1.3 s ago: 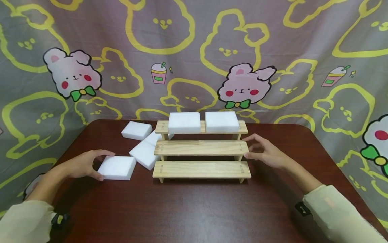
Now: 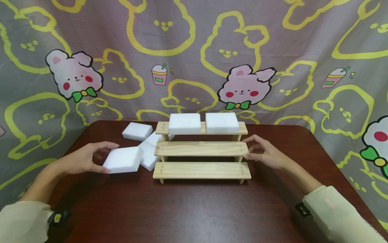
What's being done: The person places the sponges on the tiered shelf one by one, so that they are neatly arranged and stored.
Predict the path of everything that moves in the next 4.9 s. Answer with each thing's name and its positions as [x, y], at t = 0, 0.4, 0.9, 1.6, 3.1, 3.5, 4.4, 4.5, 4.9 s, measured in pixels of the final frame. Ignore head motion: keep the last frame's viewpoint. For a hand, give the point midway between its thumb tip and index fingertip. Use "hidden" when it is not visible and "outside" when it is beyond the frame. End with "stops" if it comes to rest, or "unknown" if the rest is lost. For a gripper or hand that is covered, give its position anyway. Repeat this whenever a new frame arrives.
white rectangular sponge: [123, 159] [128, 155] [133, 151] [145, 150] [164, 148] [171, 147] [178, 148] [179, 149] [183, 149]
left hand: [115, 160] [119, 157] [125, 153] [135, 152] [154, 151] [161, 150] [169, 151] [170, 151] [174, 152]

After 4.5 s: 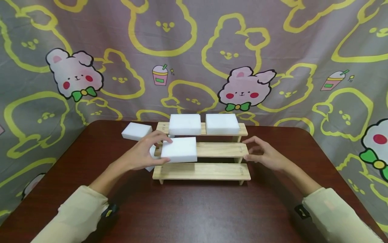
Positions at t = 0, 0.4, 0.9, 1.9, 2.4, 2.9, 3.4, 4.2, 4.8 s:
white rectangular sponge: [179, 149] [184, 150] [186, 151] [192, 150] [200, 151] [209, 151] [215, 151] [217, 152] [219, 149]
left hand: [170, 152] [174, 153] [177, 154] [182, 153] [190, 155] [198, 155] [205, 155] [207, 156] [208, 153]

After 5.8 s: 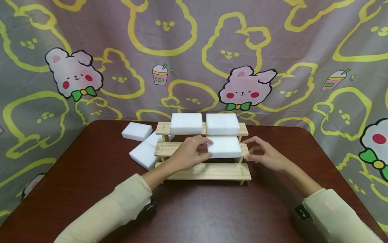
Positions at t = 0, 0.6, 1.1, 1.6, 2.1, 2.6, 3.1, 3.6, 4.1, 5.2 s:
white rectangular sponge: [145, 155] [145, 155] [145, 155] [145, 155] [145, 155] [145, 155] [145, 155] [143, 157] [125, 164] [126, 161]
left hand: [213, 150] [212, 149] [212, 149] [203, 149] [187, 149] [163, 146] [147, 149] [142, 153] [132, 151] [129, 154]

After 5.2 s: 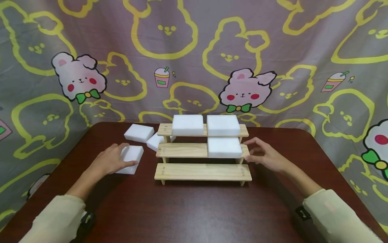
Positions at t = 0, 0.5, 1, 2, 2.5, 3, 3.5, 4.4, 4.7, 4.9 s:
white rectangular sponge: [129, 159] [129, 159] [129, 159] [135, 151] [136, 147] [135, 146] [134, 144] [141, 148] [146, 150] [150, 150]
left hand: [131, 154] [131, 158] [129, 160] [131, 154] [132, 151] [130, 150] [127, 149] [135, 152] [140, 153] [144, 153]

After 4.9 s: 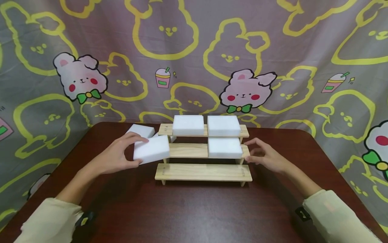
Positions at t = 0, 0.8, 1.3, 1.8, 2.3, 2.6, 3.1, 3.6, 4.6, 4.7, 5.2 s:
white rectangular sponge: [152, 150] [166, 152] [173, 151] [180, 151] [185, 150] [186, 150] [187, 150] stops
left hand: [145, 153] [157, 153] [165, 153] [171, 153] [175, 152] [177, 152] [177, 152] stops

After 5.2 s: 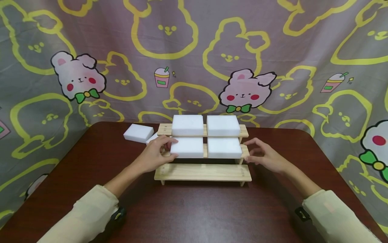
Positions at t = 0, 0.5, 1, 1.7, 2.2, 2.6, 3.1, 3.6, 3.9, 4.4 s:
white rectangular sponge: [139, 133] [139, 133] [139, 133] [139, 133] [139, 133] [140, 133] [140, 133] [136, 140] [133, 144] [132, 144]
left hand: [177, 150] [177, 150] [167, 149] [147, 144] [139, 142] [141, 139] [141, 139] [137, 142] [134, 144] [126, 149]

